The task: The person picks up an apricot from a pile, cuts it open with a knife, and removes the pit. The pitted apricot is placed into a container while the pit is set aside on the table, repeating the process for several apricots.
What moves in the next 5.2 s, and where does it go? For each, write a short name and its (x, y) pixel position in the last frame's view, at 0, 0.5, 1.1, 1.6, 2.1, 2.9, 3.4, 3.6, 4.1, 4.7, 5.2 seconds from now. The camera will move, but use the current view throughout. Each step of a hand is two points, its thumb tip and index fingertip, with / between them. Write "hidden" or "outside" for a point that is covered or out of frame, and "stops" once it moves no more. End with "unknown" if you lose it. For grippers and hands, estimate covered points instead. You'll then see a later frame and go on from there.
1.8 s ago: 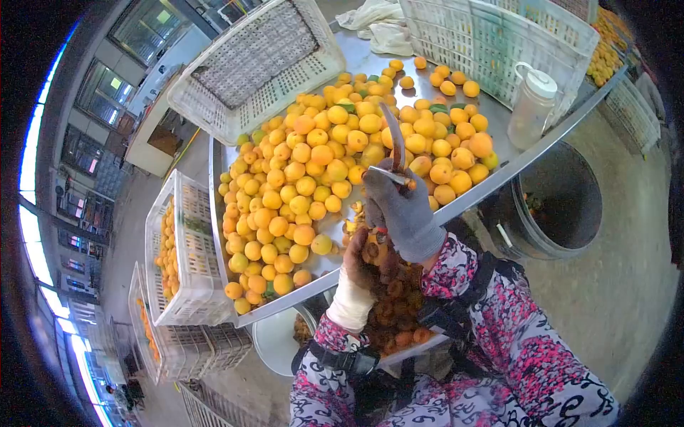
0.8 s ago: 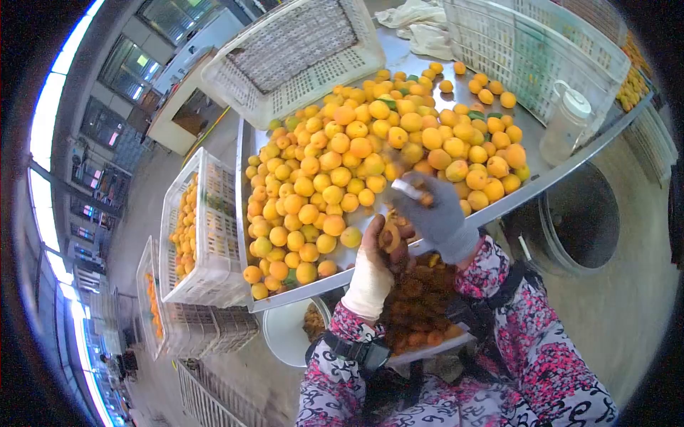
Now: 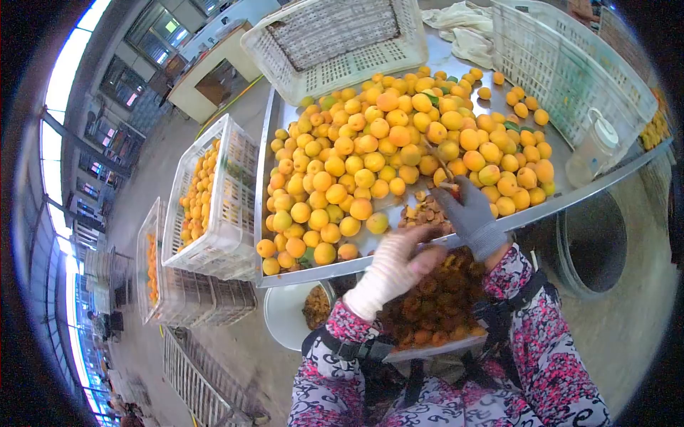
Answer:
red-handled curved knife: (450, 181) (442, 192) (452, 189) (446, 188) (434, 196) (443, 178) (420, 208) (417, 209) (417, 211) (428, 210) (424, 211)
orange apricot: (361, 209) (364, 206) (393, 204) (409, 209) (412, 212) (399, 200) (395, 195) (399, 197) (400, 194) (409, 197) (408, 196)
left hand: (431, 243)/(430, 227) (370, 212)/(346, 210) (406, 213)/(388, 189) (400, 217)/(413, 187) (406, 205)/(423, 195) (409, 207)/(396, 183) (394, 200)/(396, 179) (401, 200)/(403, 182) (386, 191)/(413, 193) (417, 206)/(411, 186) (392, 188)/(414, 186)
right hand: (435, 191)/(446, 187) (433, 202)/(439, 200) (442, 201)/(443, 198) (438, 198)/(431, 206) (428, 207)/(428, 204) (437, 185)/(446, 184) (411, 217)/(416, 208) (411, 217)/(413, 213) (408, 222)/(416, 213) (421, 217)/(425, 205) (415, 219)/(423, 211)

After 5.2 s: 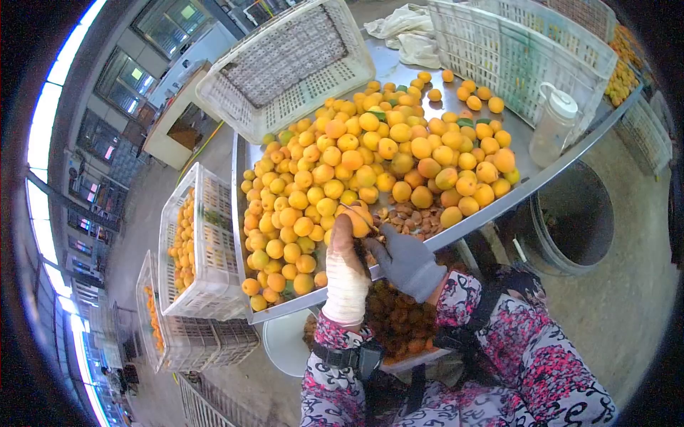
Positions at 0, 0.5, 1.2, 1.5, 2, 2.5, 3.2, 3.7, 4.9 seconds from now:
red-handled curved knife: (377, 232) (372, 238) (396, 211) (395, 211) (394, 206) (395, 204) (439, 171) (433, 186) (371, 240)
orange apricot: (358, 221) (354, 226) (382, 237) (378, 239) (374, 240) (387, 230) (386, 251) (397, 251) (365, 246)
left hand: (336, 219)/(360, 211) (356, 229)/(353, 221) (397, 243)/(372, 216) (389, 242)/(373, 221) (336, 232)/(358, 231) (396, 249)/(377, 217) (360, 229)/(391, 228) (376, 229)/(397, 227) (352, 229)/(373, 219)
right hand: (368, 242)/(378, 231) (365, 245)/(374, 233) (381, 217)/(382, 222) (376, 221)/(376, 223) (383, 214)/(375, 222) (390, 206)/(379, 220) (415, 168)/(421, 191) (396, 186)/(398, 190) (372, 251)/(377, 232)

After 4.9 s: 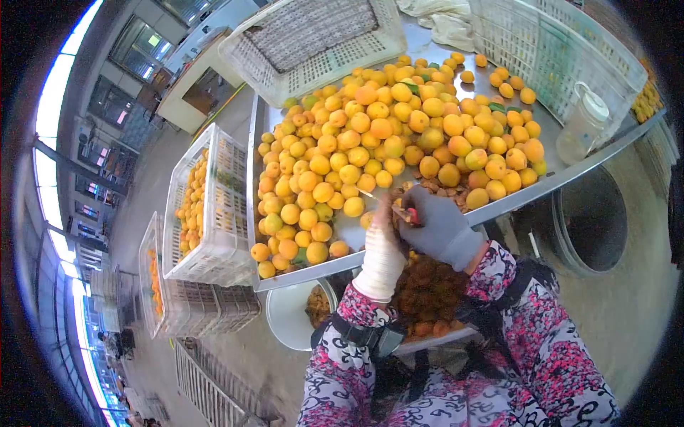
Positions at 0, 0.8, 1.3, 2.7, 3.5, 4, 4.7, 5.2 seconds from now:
red-handled curved knife: (400, 210) (427, 174) (424, 185) (410, 204) (403, 207) (404, 203) (402, 213) (403, 216)
greenish-yellow apricot: (367, 220) (374, 220) (402, 206) (373, 200) (382, 193) (381, 189) (388, 198) (388, 200)
left hand: (382, 196)/(403, 190) (380, 229)/(365, 212) (409, 221)/(393, 189) (362, 201)/(369, 179) (377, 197)/(382, 179) (392, 207)/(388, 189) (377, 195)/(388, 190) (376, 199)/(385, 191)
right hand: (400, 222)/(407, 203) (418, 186)/(424, 182) (406, 191)/(400, 199) (405, 212)/(410, 205) (394, 217)/(399, 209) (396, 216)/(401, 209) (392, 222)/(403, 210) (391, 224)/(393, 219)

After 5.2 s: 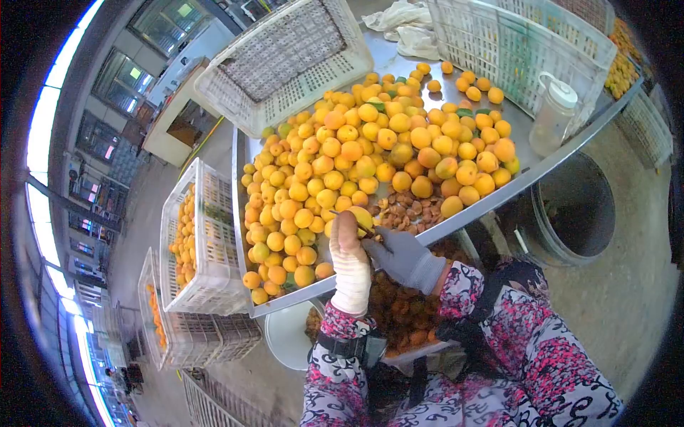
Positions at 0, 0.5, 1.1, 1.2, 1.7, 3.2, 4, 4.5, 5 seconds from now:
red-handled curved knife: (375, 234) (392, 206) (399, 180) (395, 185) (405, 182) (412, 169) (400, 182) (399, 185) (390, 198)
greenish-yellow apricot: (358, 221) (379, 232) (398, 215) (394, 218) (380, 232) (378, 235) hidden hidden hidden
yellow apricot: (334, 228) (334, 228) (334, 228) (334, 228) (334, 228) (334, 228) (334, 228) (332, 227) (370, 222)
left hand: (346, 222)/(356, 212) (387, 231)/(377, 212) (365, 250)/(377, 241) (375, 248)/(376, 226) (369, 230)/(377, 221) (372, 219)/(383, 215) (411, 270)/(415, 254) (343, 238)/(324, 225) (380, 237)/(369, 207)
right hand: (363, 244)/(367, 238) (374, 214)/(374, 229) (400, 185)/(382, 207) (396, 187)/(380, 206) (388, 182)/(390, 193) (393, 177)/(400, 191) (383, 200)/(394, 184) (385, 203)/(396, 198) (381, 210)/(378, 212)

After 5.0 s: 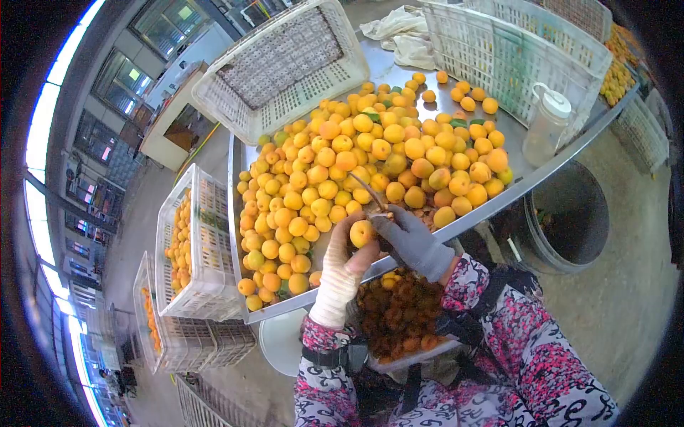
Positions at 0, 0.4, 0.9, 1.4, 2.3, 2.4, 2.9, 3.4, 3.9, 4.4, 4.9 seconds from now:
red-handled curved knife: (383, 209) (378, 212) (375, 240) (369, 233) (375, 231) (374, 230) (370, 237) (364, 242) (366, 245) (365, 252) (383, 209)
yellow apricot: (362, 233) (341, 232) (335, 230) (339, 222) (350, 224) (349, 224) (345, 225) (349, 230) (350, 232) (332, 232) (356, 237)
left hand: (373, 247)/(362, 217) (343, 242)/(342, 215) (336, 236)/(339, 215) (336, 231)/(338, 213) (353, 233)/(353, 213) (353, 233)/(351, 211) (343, 228)/(342, 211) (344, 230)/(349, 216) (340, 235)/(349, 219) (325, 229)/(334, 218) (356, 238)/(357, 221)
right hand: (373, 221)/(371, 222) (370, 226)/(376, 215) (367, 254)/(379, 246) (361, 245)/(374, 242) (366, 241)/(374, 230) (365, 241)/(372, 231) (362, 249)/(370, 240) (356, 252)/(364, 240) (357, 254)/(361, 243) (359, 265)/(375, 258) (371, 220)/(374, 231)

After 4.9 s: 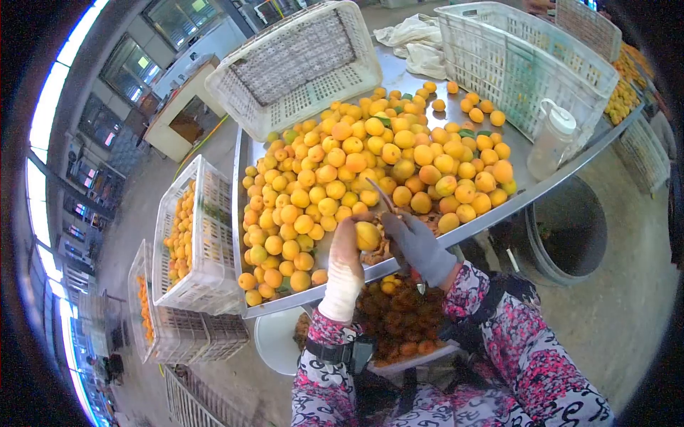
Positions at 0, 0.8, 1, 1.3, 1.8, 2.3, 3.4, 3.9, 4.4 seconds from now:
red-handled curved knife: (393, 210) (390, 218) (386, 220) (378, 227) (393, 205) (387, 218) (442, 183) (441, 185) (433, 182)
yellow apricot: (366, 236) (374, 238) (375, 239) (377, 240) (379, 242) (377, 248) (392, 254) (393, 255) (389, 258)
left hand: (364, 237)/(366, 221) (375, 239)/(365, 220) (371, 242)/(369, 223) (359, 229)/(372, 220) (371, 251)/(375, 239) (370, 238)/(378, 228) (375, 228)/(393, 236) (377, 230)/(391, 238) (381, 239)/(391, 231)
right hand: (381, 220)/(382, 232) (374, 224)/(381, 219) (373, 225)/(382, 223) (365, 234)/(379, 229) (385, 209)/(377, 224) (369, 226)/(374, 233) (412, 176)/(414, 193) (416, 176)/(415, 199) (421, 170)/(420, 201)

